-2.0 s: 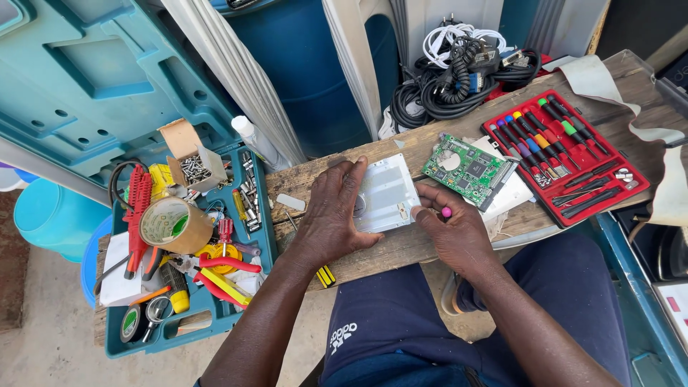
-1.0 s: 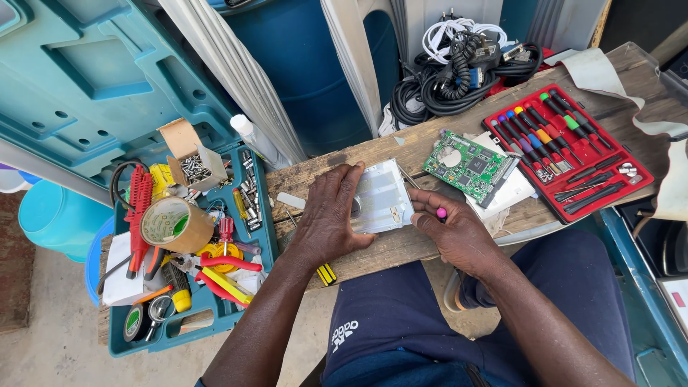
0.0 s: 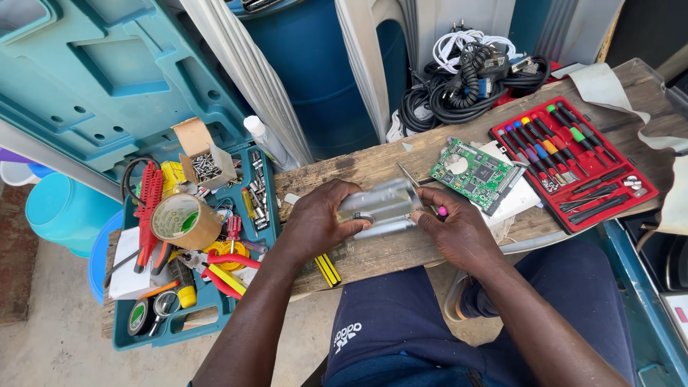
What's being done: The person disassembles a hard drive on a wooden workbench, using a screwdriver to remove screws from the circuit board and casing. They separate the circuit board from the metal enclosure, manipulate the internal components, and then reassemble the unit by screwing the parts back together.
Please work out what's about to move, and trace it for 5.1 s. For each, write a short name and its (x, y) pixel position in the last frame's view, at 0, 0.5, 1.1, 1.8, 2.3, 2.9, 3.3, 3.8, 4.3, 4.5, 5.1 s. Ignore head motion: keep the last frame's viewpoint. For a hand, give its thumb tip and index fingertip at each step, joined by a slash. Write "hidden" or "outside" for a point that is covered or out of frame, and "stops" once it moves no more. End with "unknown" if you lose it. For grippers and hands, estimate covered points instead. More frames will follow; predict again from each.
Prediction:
silver hard drive: (378, 209) (382, 200) (383, 204) (382, 202) (381, 207) (385, 215) stops
black precision screwdriver with pink cap: (440, 211) (449, 209) (444, 220) (440, 219) (439, 221) (467, 168) (455, 179) (442, 193) stops
long clear-handled screwdriver: (415, 184) (415, 184) (415, 184) (415, 184) (415, 184) (415, 184) (415, 184) (448, 206) (502, 210) (516, 219) (546, 226)
left hand: (366, 227)/(362, 193) (366, 216)/(361, 198) (395, 230)/(372, 190) (388, 223)/(376, 181) (386, 216)/(377, 184) (386, 245)/(374, 193) (390, 257)/(377, 191) (386, 252)/(380, 191) stops
right hand: (415, 215)/(412, 192) (415, 203)/(418, 195) (408, 216)/(423, 200) (408, 213)/(431, 187) (409, 220)/(432, 189) (454, 177)/(453, 154) (423, 170)/(413, 162) (437, 224)/(445, 209) (481, 229)/(479, 216) (500, 236)/(490, 229) (523, 246)/(502, 238)

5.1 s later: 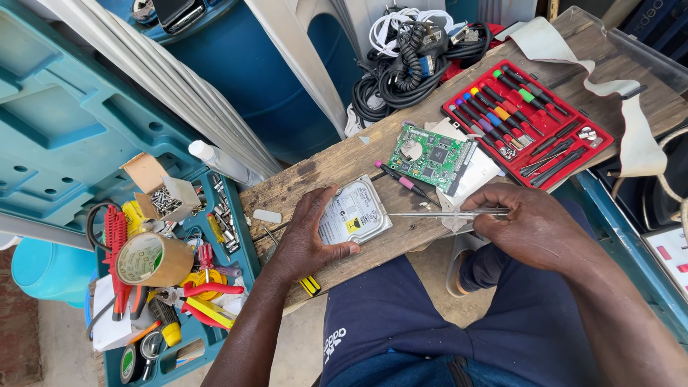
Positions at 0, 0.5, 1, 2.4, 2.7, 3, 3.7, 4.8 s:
silver hard drive: (350, 213) (350, 215) (355, 218) (318, 206) (312, 206) (307, 205) (307, 202) (323, 207)
long clear-handled screwdriver: (454, 214) (441, 225) (419, 228) (376, 213) (365, 220) (358, 227) (352, 231) (314, 222)
left hand: (358, 250)/(337, 188) (357, 248)/(336, 186) (360, 257)/(345, 189) (331, 234)/(317, 175) (319, 231)/(316, 175) (313, 228)/(310, 176) (309, 228)/(308, 173) (312, 185)/(325, 173)
right hand: (483, 221)/(463, 216) (474, 228)/(456, 218) (467, 228)/(451, 225) (419, 221)/(404, 214) (405, 231)/(390, 218) (396, 241)/(378, 224) (390, 229)/(377, 219) (334, 243)/(341, 226)

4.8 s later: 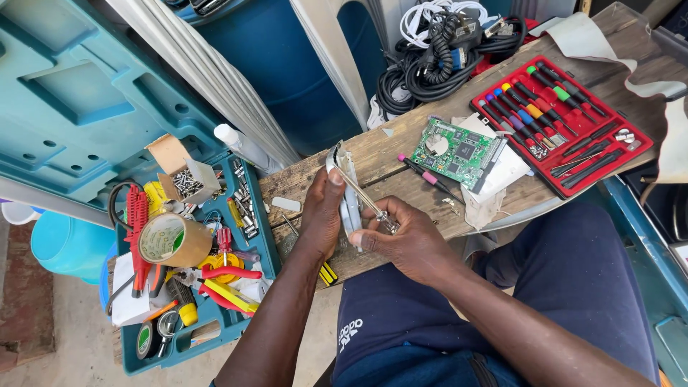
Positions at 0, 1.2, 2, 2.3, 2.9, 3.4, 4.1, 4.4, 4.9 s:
silver hard drive: (346, 197) (374, 188) (368, 187) (372, 192) (368, 205) (368, 208) (375, 205) (382, 203) (394, 204)
long clear-handled screwdriver: (371, 203) (406, 180) (397, 182) (425, 195) (402, 199) (400, 199) (400, 201) (408, 193) (414, 193)
left hand: (337, 174)/(348, 163) (373, 191)/(362, 168) (362, 190)/(358, 171) (366, 196)/(360, 171) (377, 217)/(340, 180) (337, 218)/(336, 200) (359, 222)/(343, 182) (382, 215)/(364, 187) (377, 186)/(354, 164)
right hand: (356, 234)/(363, 217) (385, 205)/(393, 206) (379, 206)/(384, 202) (440, 215)/(438, 203) (406, 217)/(404, 207) (391, 235)/(395, 217) (394, 219)/(393, 205) (404, 212)/(398, 211) (407, 221)/(408, 205)

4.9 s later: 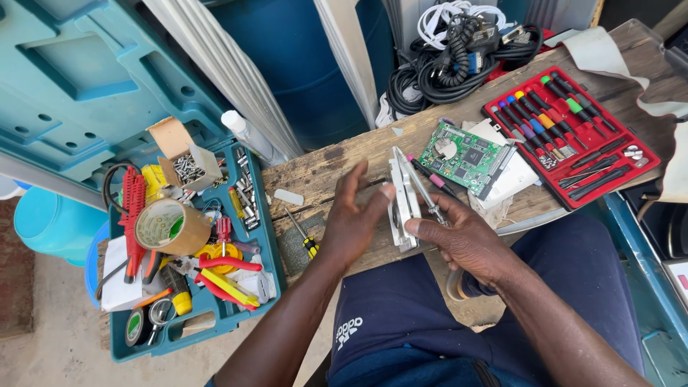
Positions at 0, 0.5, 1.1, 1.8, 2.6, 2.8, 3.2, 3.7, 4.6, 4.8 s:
silver hard drive: (403, 204) (404, 200) (396, 202) (395, 201) (394, 200) (394, 200) (393, 200) (393, 200) (384, 214) (384, 214)
long clear-handled screwdriver: (425, 195) (442, 184) (451, 183) (454, 182) (454, 184) (452, 184) (448, 184) (447, 183) (423, 197) (423, 197)
translucent plastic insulating sheet: hidden (402, 198) (395, 200) (394, 199) (394, 198) (393, 198) (393, 198) (391, 199) (379, 211) (378, 210)
left hand: (392, 185)/(366, 161) (371, 174)/(381, 155) (367, 181)/(371, 160) (355, 181)/(363, 158) (351, 193)/(361, 156) (351, 194)/(358, 155) (354, 194)/(356, 154) (349, 190)/(362, 172) (353, 198)/(352, 199) (355, 193)/(354, 195)
right hand: (416, 223)/(417, 207) (442, 201)/(432, 195) (445, 187)/(428, 184) (450, 188)/(435, 185) (433, 199)/(432, 184) (433, 199)/(431, 188) (435, 198)/(431, 189) (434, 199)/(428, 191) (421, 220)/(425, 216) (422, 221)/(424, 216)

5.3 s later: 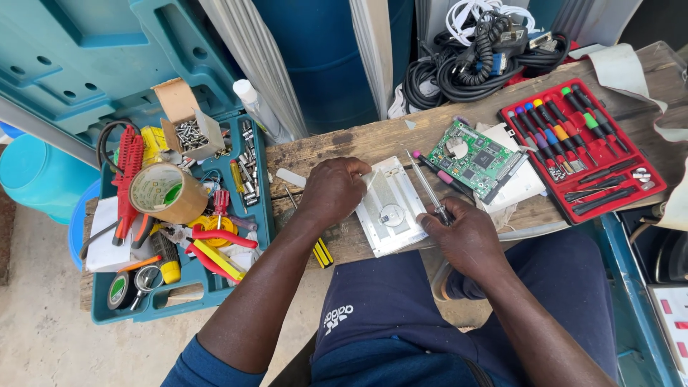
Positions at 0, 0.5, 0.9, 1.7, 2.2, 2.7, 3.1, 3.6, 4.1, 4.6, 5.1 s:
long clear-handled screwdriver: (430, 192) (431, 193) (432, 194) (443, 189) (443, 189) (444, 190) (443, 189) (533, 157) (578, 171) (538, 172) (439, 197)
translucent plastic insulating sheet: (384, 199) (386, 210) (397, 234) (398, 281) (366, 270) (316, 200) (311, 191) (378, 166) (481, 155) (474, 158) (474, 158)
left hand: (361, 183)/(371, 175) (370, 197)/(379, 195) (373, 251)/(377, 255) (366, 282)/(377, 285) (342, 252)/(345, 249) (282, 192)/(280, 181) (279, 180)/(287, 174) (354, 164)/(350, 143) (457, 148)/(461, 131) (361, 161)/(361, 146) (357, 191)/(347, 178)
right hand: (425, 219)/(427, 214) (425, 217)/(428, 213) (427, 214)/(426, 211) (435, 211)/(429, 212) (439, 212)/(430, 208) (438, 213)/(429, 208) (439, 213)/(430, 208) (503, 182)/(493, 184) (540, 185)/(534, 181) (514, 192)/(510, 188) (425, 220)/(431, 212)

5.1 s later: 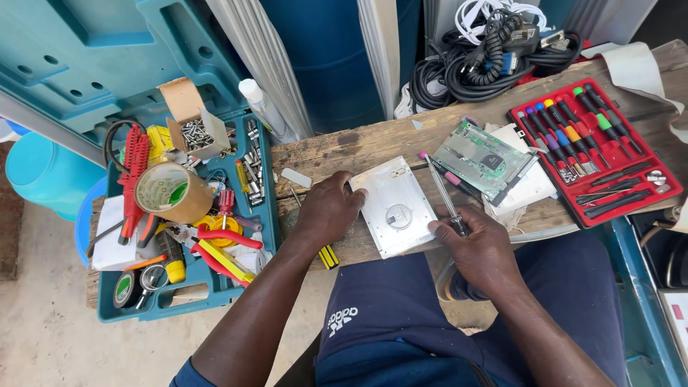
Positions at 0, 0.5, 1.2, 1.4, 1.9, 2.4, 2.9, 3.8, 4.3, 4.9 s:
long clear-handled screwdriver: (446, 199) (456, 199) (458, 204) stops
left hand: (362, 193)/(352, 179) (367, 188)/(363, 169) (369, 183)/(369, 163) stops
right hand: (431, 222)/(438, 214) (437, 228)/(443, 219) (438, 230)/(443, 222) (442, 232)/(445, 224) (442, 235)/(445, 224) (440, 235)/(444, 224) (443, 234)/(446, 224) stops

